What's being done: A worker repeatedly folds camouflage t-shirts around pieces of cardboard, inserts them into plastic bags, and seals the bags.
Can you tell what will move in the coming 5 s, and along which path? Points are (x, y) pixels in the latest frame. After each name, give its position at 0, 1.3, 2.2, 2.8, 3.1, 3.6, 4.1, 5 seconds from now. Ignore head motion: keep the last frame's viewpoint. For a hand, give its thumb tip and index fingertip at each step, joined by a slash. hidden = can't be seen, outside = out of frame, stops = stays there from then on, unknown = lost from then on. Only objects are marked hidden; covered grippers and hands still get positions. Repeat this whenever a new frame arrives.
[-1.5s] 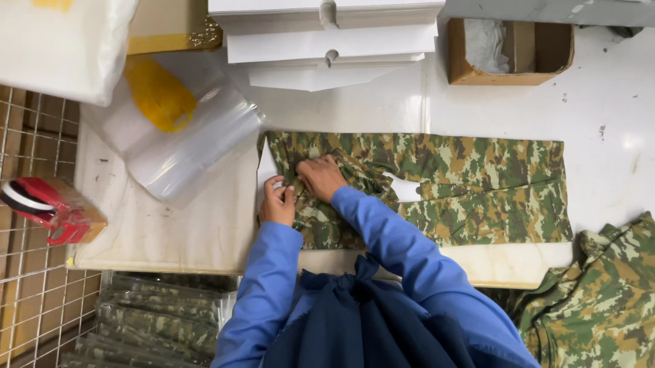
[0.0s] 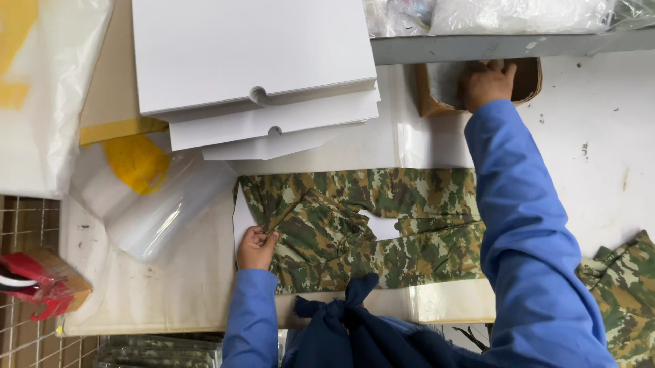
camouflage t-shirt: (384, 227) (399, 217) (350, 220) (355, 225) (356, 232) (359, 232) (355, 234) (361, 238)
white cardboard insert: (312, 225) (312, 225) (280, 233) (350, 217) stops
left hand: (277, 237)/(268, 238) (278, 235)/(269, 228) (374, 260)/(359, 217) (358, 285)/(354, 264) (291, 231)/(286, 207) (305, 192)/(301, 187) (333, 185)/(331, 168) (364, 178)/(361, 165)
right hand: (469, 88)/(469, 84) (258, 234)/(259, 236) (481, 215)/(504, 209) (342, 202)/(347, 181) (382, 178)/(394, 171) (388, 173)/(393, 168) (382, 170)/(391, 168) (431, 120)/(437, 118)

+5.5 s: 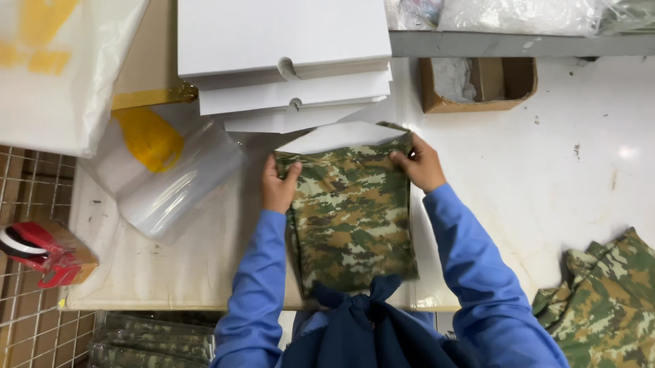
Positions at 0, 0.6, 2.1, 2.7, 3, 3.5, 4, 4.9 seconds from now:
camouflage t-shirt: (350, 217) (349, 189) (412, 211) (412, 211) (412, 211) (412, 211) (401, 213) (402, 250)
clear plastic bag with yellow emblem: hidden hidden (161, 151) (233, 189) (248, 195) (252, 188) (242, 175) (291, 181)
left hand: (303, 170)/(285, 158) (391, 286)/(412, 273) (176, 166)/(171, 167) (283, 211)/(281, 209) (304, 234)/(301, 235) (292, 220)/(290, 221) (303, 222)/(303, 208) (335, 219)/(345, 203)
right hand: (391, 160)/(398, 153) (451, 202)/(436, 190) (401, 215)/(405, 187) (300, 220)/(293, 219) (304, 227)/(304, 227) (308, 229)/(311, 232) (379, 175)/(384, 158) (382, 205)/(383, 205)

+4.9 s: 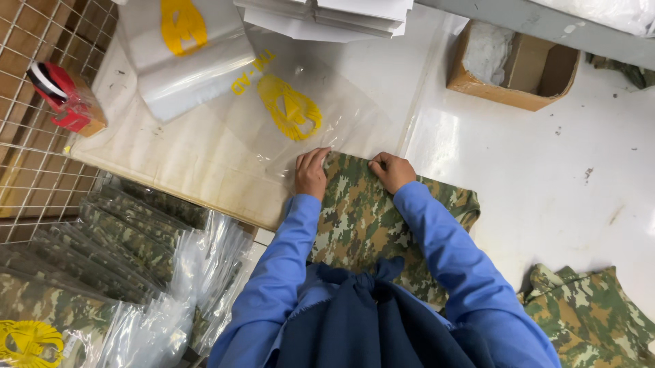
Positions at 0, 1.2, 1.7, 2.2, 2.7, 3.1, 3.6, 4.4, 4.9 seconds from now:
camouflage t-shirt: (379, 225) (394, 177) (346, 171) (344, 184) (336, 154) (348, 170) (214, 224) (72, 283) (79, 278)
clear plastic bag with yellow emblem: (292, 110) (286, 111) (320, 89) (340, 130) (332, 163) (339, 184) (197, 253) (37, 320) (43, 318)
stack of bagged camouflage shirts: (107, 281) (107, 281) (107, 281) (107, 281) (107, 281) (107, 281) (107, 281) (107, 281) (90, 315)
left hand: (320, 163)/(335, 150) (323, 186)/(314, 190) (290, 128)/(288, 131) (296, 221)/(293, 225) (293, 251)/(286, 259) (301, 244)/(294, 235) (200, 335)/(183, 329) (50, 331)/(2, 339) outside
right hand: (370, 168)/(372, 170) (310, 193)/(311, 166) (391, 97)/(395, 93) (404, 217)/(410, 219) (409, 244)/(412, 246) (421, 221)/(418, 202) (274, 251)/(263, 219) (70, 329)/(50, 316) (83, 301)/(60, 265)

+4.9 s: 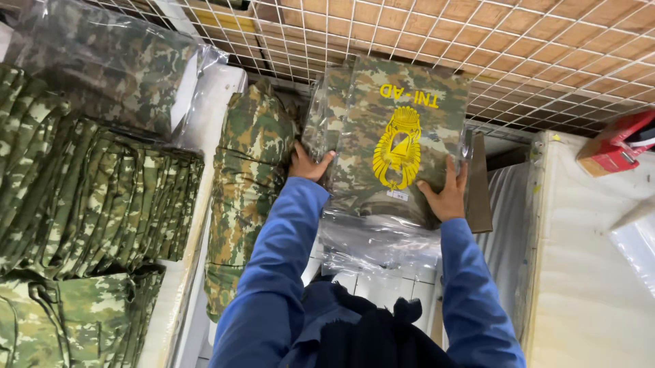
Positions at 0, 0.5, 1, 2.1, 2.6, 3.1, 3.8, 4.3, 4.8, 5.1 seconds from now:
camouflage t-shirt: (401, 141) (413, 142) (418, 149) (398, 141) (398, 145) (400, 144) (400, 150) (398, 147) (395, 158) (397, 149)
clear plastic bag with yellow emblem: (399, 151) (412, 155) (415, 157) (397, 151) (395, 155) (397, 154) (398, 157) (395, 155) (392, 165) (393, 158)
camouflage t-shirt: (246, 189) (246, 189) (246, 189) (248, 189) (254, 196) (259, 201) (265, 200) (266, 190) (240, 146) (272, 178)
stack of bagged camouflage shirts: (379, 169) (385, 170) (387, 175) (381, 183) stops
left hand: (341, 153)/(296, 138) (357, 172)/(329, 155) (353, 166)/(329, 148) (299, 143)/(300, 123) (284, 180)/(278, 160) (282, 168)/(271, 165) (292, 117)/(283, 103) (248, 63)/(247, 64) (207, 42)/(215, 32) (311, 129)/(298, 119)
right hand: (419, 184)/(452, 157) (425, 194)/(460, 165) (429, 194)/(461, 175) (419, 205)/(434, 183) (368, 247)/(369, 217) (383, 240)/(376, 216) (378, 246)/(377, 218) (381, 236)/(368, 215) (381, 225)/(388, 204) (402, 209)/(448, 195)

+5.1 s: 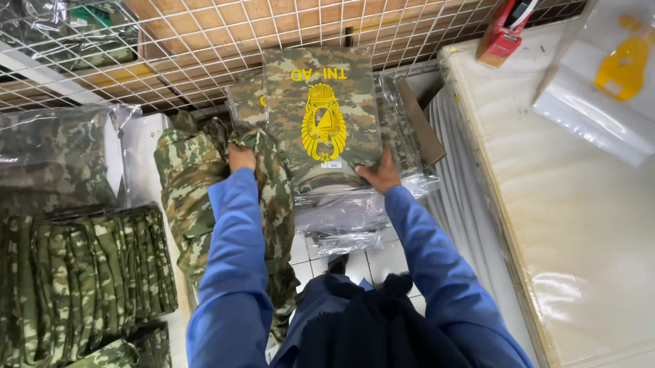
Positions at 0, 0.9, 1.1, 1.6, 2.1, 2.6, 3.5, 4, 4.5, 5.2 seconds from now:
camouflage t-shirt: (322, 121) (364, 110) (381, 105) (380, 111) (378, 107) (407, 114) (414, 110) stops
clear plastic bag with yellow emblem: (323, 130) (367, 118) (384, 112) (383, 117) (380, 116) (410, 120) (417, 117) stops
camouflage t-shirt: (230, 199) (234, 207) (239, 208) (245, 206) (249, 207) (289, 186) (330, 201) (631, 238) outside outside
stack of bagged camouflage shirts: (327, 155) (342, 144) (340, 137) (333, 137) (337, 140) (339, 133) stops
left hand: (241, 139)/(227, 136) (277, 153)/(267, 152) (290, 158)/(288, 151) (289, 138)/(280, 136) (329, 131)/(312, 119) (374, 130)/(362, 121) (364, 214)/(373, 200) outside unknown
right hand: (347, 168)/(383, 139) (395, 159)/(406, 131) (415, 151)/(421, 122) (398, 147)/(416, 131) (424, 149)/(424, 127) (450, 126)/(459, 131) (401, 190)/(375, 159) (544, 322)/(535, 319) outside outside

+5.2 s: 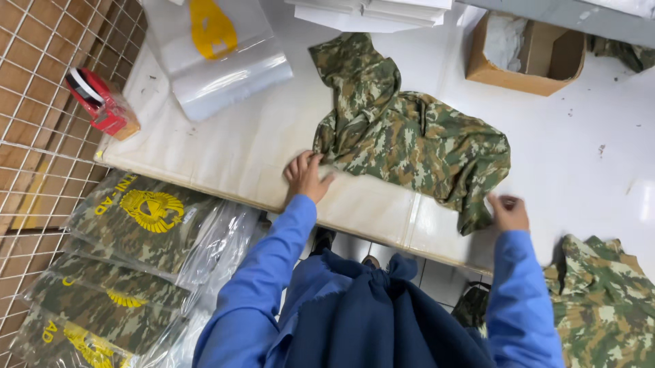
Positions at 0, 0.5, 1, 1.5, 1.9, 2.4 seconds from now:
camouflage t-shirt: (414, 138) (397, 174) (394, 118) (405, 163) (395, 174) (402, 162)
left hand: (336, 181)/(324, 161) (196, 70)/(211, 68) (165, 37)/(175, 21) (316, 164)/(304, 141) (307, 162)/(303, 141) (340, 86)/(328, 65)
right hand: (483, 191)/(502, 194) outside outside (481, 207)/(504, 186) (479, 215)/(497, 203) (513, 122)/(541, 114)

